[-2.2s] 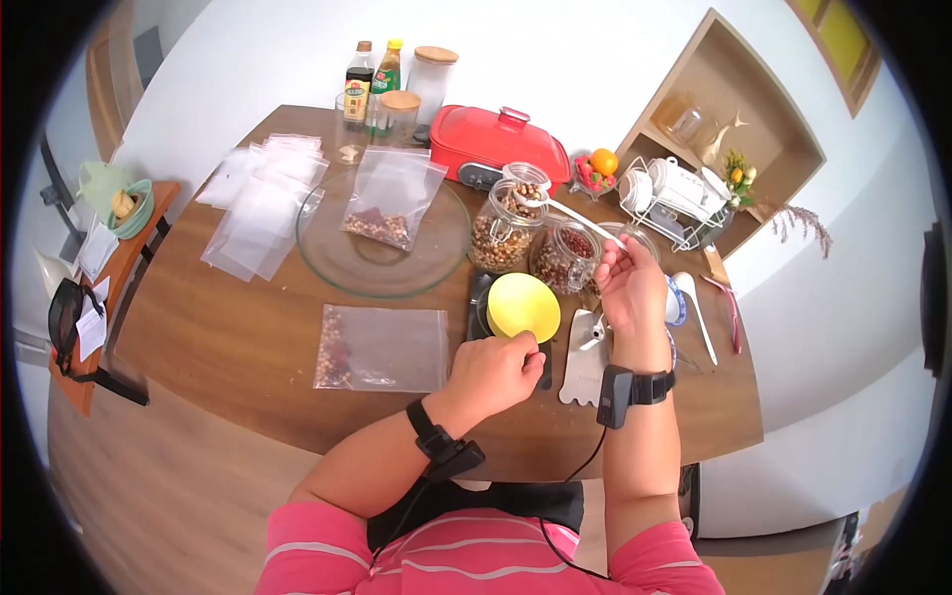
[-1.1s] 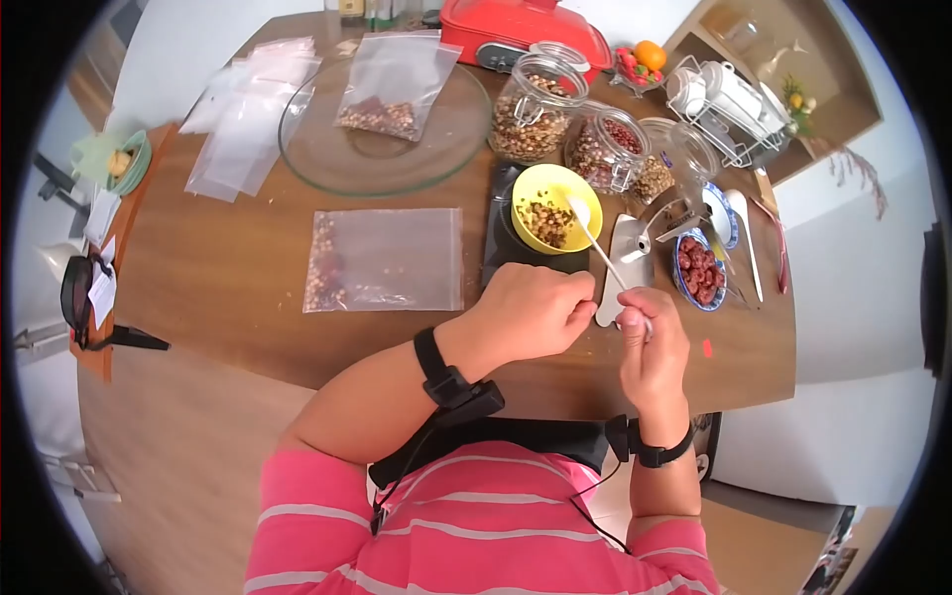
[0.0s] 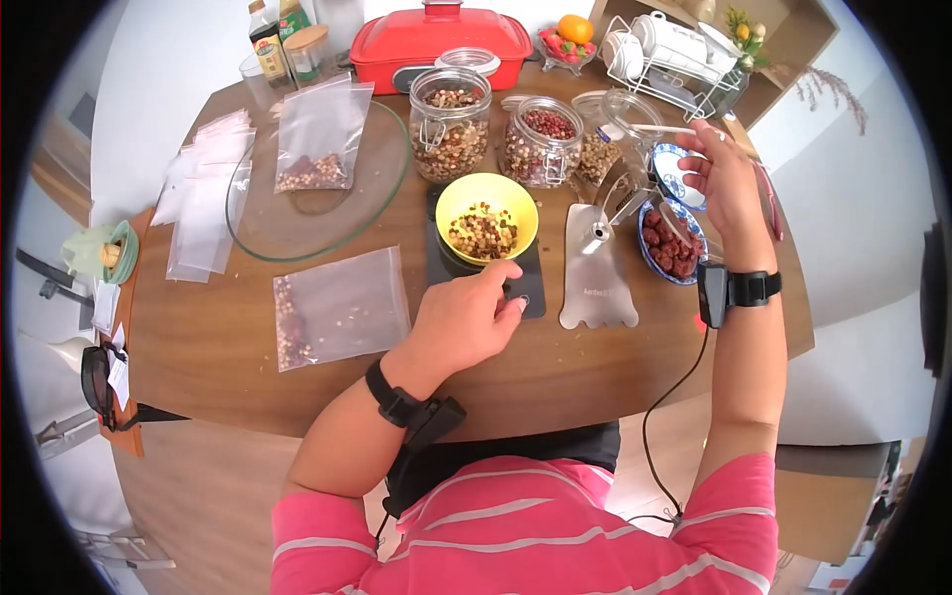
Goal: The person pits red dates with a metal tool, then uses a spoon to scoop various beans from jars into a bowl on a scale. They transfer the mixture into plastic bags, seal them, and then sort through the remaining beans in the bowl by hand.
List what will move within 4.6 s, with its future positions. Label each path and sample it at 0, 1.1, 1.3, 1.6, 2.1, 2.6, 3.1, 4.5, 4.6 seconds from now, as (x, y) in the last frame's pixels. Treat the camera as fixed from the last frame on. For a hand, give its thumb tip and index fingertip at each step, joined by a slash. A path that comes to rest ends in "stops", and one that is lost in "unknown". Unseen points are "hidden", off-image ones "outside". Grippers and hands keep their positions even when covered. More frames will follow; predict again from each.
yellow bowl: (486, 219) (486, 219) (484, 218) (484, 215) (488, 220) (472, 225) (455, 221) (497, 226) (495, 231)
clear zip bag: (341, 308) (341, 308) (341, 308) (341, 308) (373, 303) (377, 299) (380, 297) (355, 325) (371, 331)
left hand: (519, 304)/(512, 287) (546, 393)/(535, 379) (487, 307)/(464, 302) (398, 279)/(372, 278) (413, 258)/(410, 278) (415, 241)/(416, 263) (409, 238)/(420, 260) (330, 286)/(332, 317) (338, 296)/(334, 319)
right hand: (701, 124)/(690, 126) (536, 236)/(547, 229) (530, 225)/(541, 223) (522, 212)/(534, 213) (531, 208)/(525, 205) (503, 209)/(523, 194) (467, 210)/(510, 188) (522, 227)/(524, 221) (520, 231)/(525, 225)

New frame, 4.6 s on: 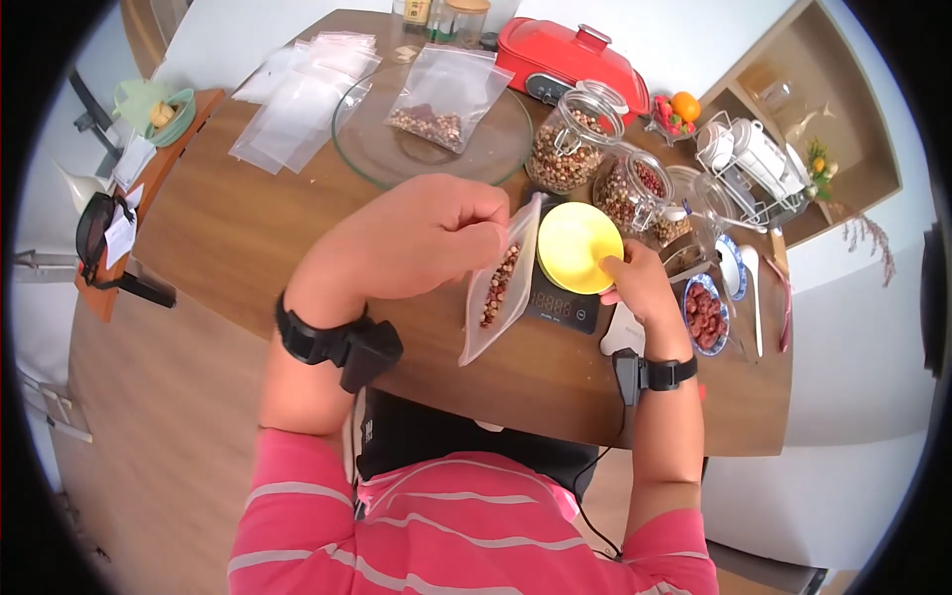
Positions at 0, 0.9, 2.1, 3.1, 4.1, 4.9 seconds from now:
clear zip bag: (497, 280) (531, 340) (548, 373) (440, 86) (480, 95) (480, 95)
left hand: (498, 234)/(477, 253) (538, 326)/(557, 309) (534, 359)/(536, 356) (423, 37)/(427, 51) (530, 225)/(544, 208) (554, 280)/(550, 266)
right hand: (603, 256)/(604, 253) (567, 328)/(569, 308) (610, 367)/(621, 363) (672, 289)/(671, 291) (640, 285)/(643, 293) (609, 296)/(611, 281)

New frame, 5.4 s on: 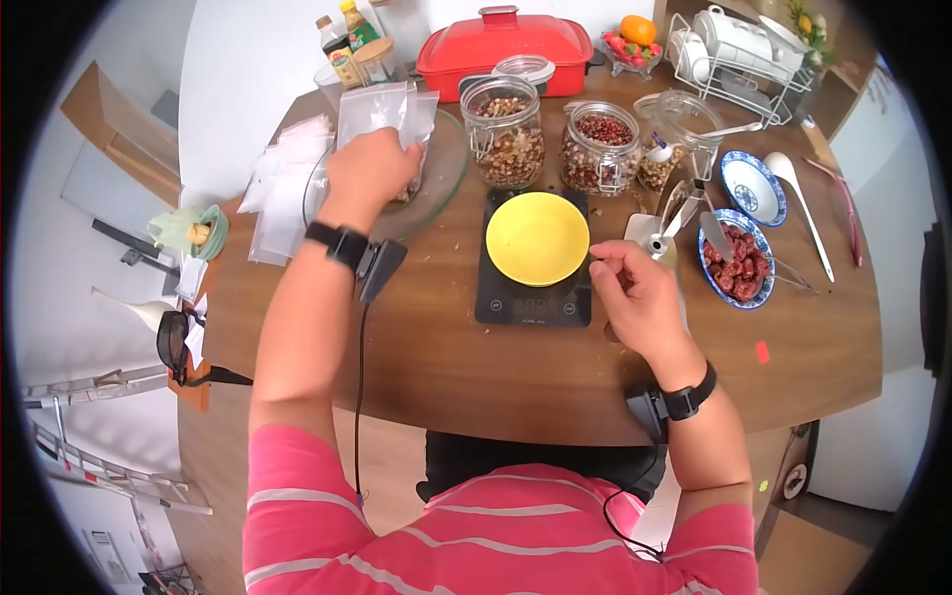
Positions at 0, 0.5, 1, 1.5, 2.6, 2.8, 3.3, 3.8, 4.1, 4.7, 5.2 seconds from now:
clear zip bag: (375, 123) (331, 133) (485, 314) (561, 342) (548, 383) (549, 388) (536, 382) (529, 371) (512, 354) (499, 342) (436, 244)
left hand: (419, 144)/(391, 153) (337, 160)/(328, 159) (434, 303)/(446, 289) (504, 325)/(503, 310) (521, 367)/(525, 371) (532, 378)/(532, 381) (532, 374)/(537, 382) (509, 383)/(504, 395) (482, 369)/(474, 367) (459, 362)/(427, 320) (420, 317)/(428, 282)
right hand: (598, 266)/(597, 252) (595, 273)/(596, 259) (601, 273)/(596, 272) (586, 339)/(579, 334) (552, 405)/(550, 395) (550, 406)/(551, 397) (546, 409)/(552, 395) (561, 374)/(572, 368) (572, 343)/(574, 338) (532, 337)/(546, 338) (454, 213)/(434, 204)

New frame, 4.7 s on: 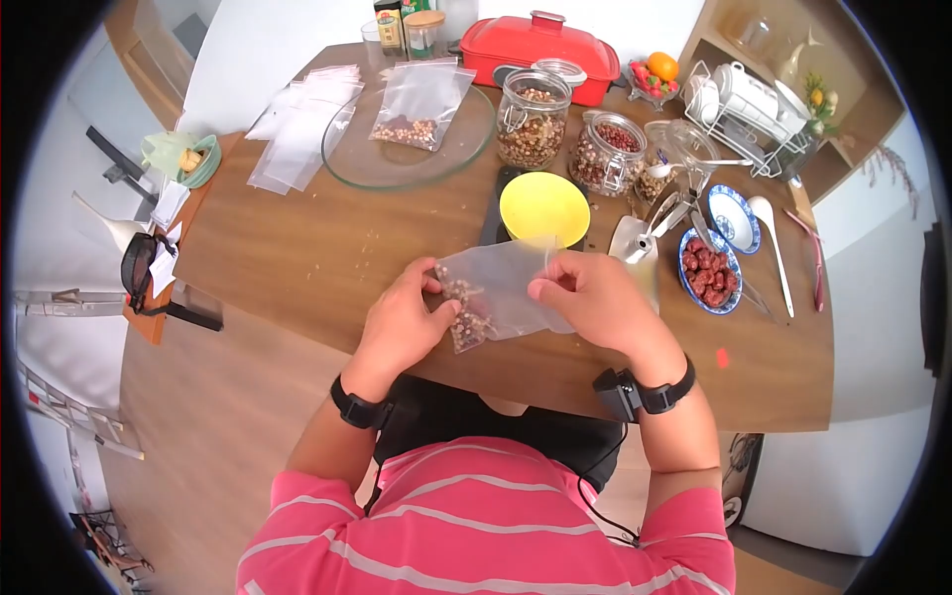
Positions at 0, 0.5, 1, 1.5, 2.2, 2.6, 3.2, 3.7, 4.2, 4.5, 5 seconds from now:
clear zip bag: (498, 292) (493, 179) (513, 167) (523, 167) (549, 151) (563, 137) (524, 173) (315, 116) (297, 129) stops
left hand: (453, 306)/(428, 264) (434, 251)/(441, 226) (445, 187)/(460, 171) (445, 142)/(455, 131) (504, 86)/(506, 85) (537, 71)/(535, 74) (470, 142)/(467, 114) (257, 142)/(256, 129) (259, 153)/(259, 147) (373, 103)/(366, 94) (412, 111)/(401, 106)
right hand: (538, 283)/(547, 290) (522, 145)/(500, 138) (595, 169)/(575, 171) (583, 214)/(584, 230) (588, 220)/(602, 227) (599, 211)/(600, 213) (601, 211)/(602, 205) (616, 202)/(619, 197) (614, 220)/(619, 213) (605, 223)/(610, 215) (613, 219)/(617, 213)

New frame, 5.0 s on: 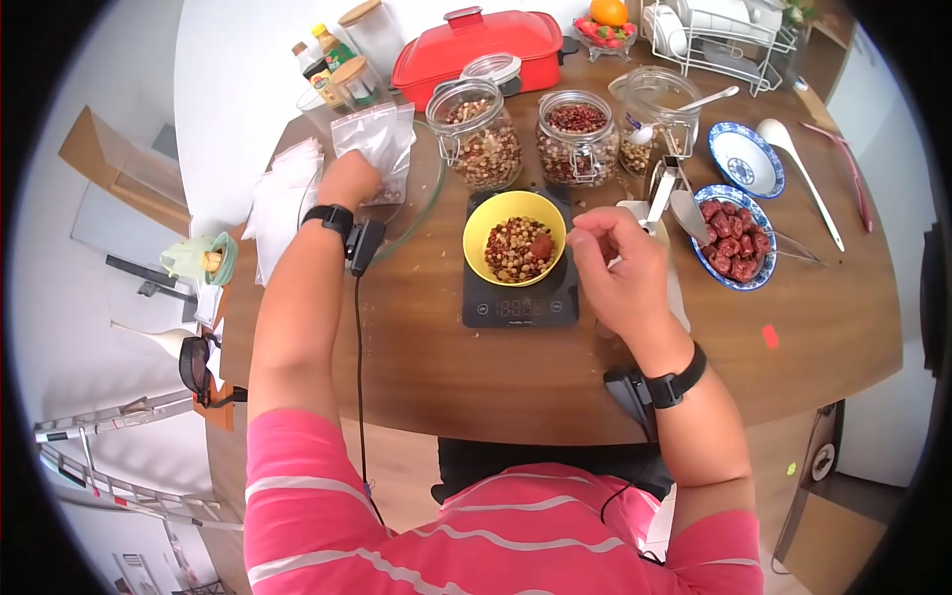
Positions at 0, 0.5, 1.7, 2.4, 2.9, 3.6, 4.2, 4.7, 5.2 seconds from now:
clear zip bag: (372, 152) (284, 198) (447, 351) (440, 353) (442, 354) (451, 353) (436, 360) (384, 278) (441, 214)
left hand: (366, 171)/(357, 167) (292, 249)/(302, 235) (492, 354)/(492, 359) (472, 350)/(485, 356) (484, 363)/(492, 361) (419, 378)/(426, 379) (403, 370)/(382, 351) (364, 322)/(367, 300) (385, 251)/(382, 217)
right hand: (579, 233)/(582, 224) (557, 252)/(560, 241) (495, 378)/(509, 362) (498, 382)/(501, 369) (491, 380)/(506, 365) (516, 341)/(534, 337) (455, 351)/(473, 349) (443, 253)/(445, 262) (535, 217)/(546, 237)

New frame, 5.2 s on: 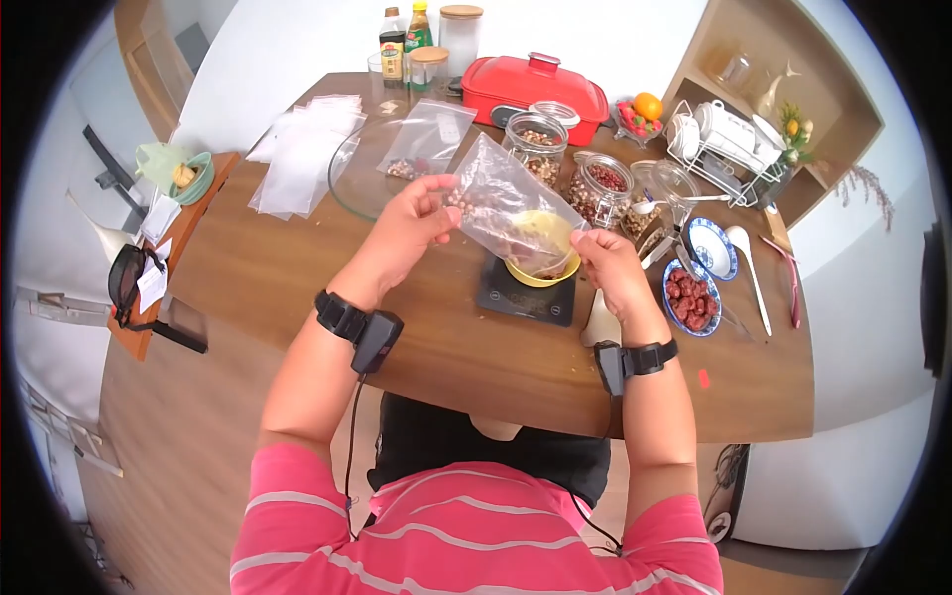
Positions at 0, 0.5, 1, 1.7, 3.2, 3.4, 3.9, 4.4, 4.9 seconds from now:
clear zip bag: (512, 204) (529, 196) (554, 179) (558, 173) (320, 149) stops
clear zip bag: (425, 140) (425, 140) (425, 140) (425, 140) (425, 140) (425, 140) (438, 140) (439, 252) (456, 298)
left hand: (458, 212)/(456, 186) (463, 192)/(471, 165) (507, 131)/(517, 111) (510, 118)/(507, 97) (301, 147)/(299, 138) (408, 140)/(403, 130) (420, 158)/(405, 155) (396, 252)/(403, 237) (507, 328)/(487, 316)
right hand: (574, 234)/(576, 251) (580, 245)/(580, 260) (583, 249)/(576, 257) (588, 246)/(577, 252) (602, 244)/(601, 235) (599, 247)/(600, 237) (601, 246)/(599, 240) (581, 253)/(579, 247) (559, 269)/(558, 262)

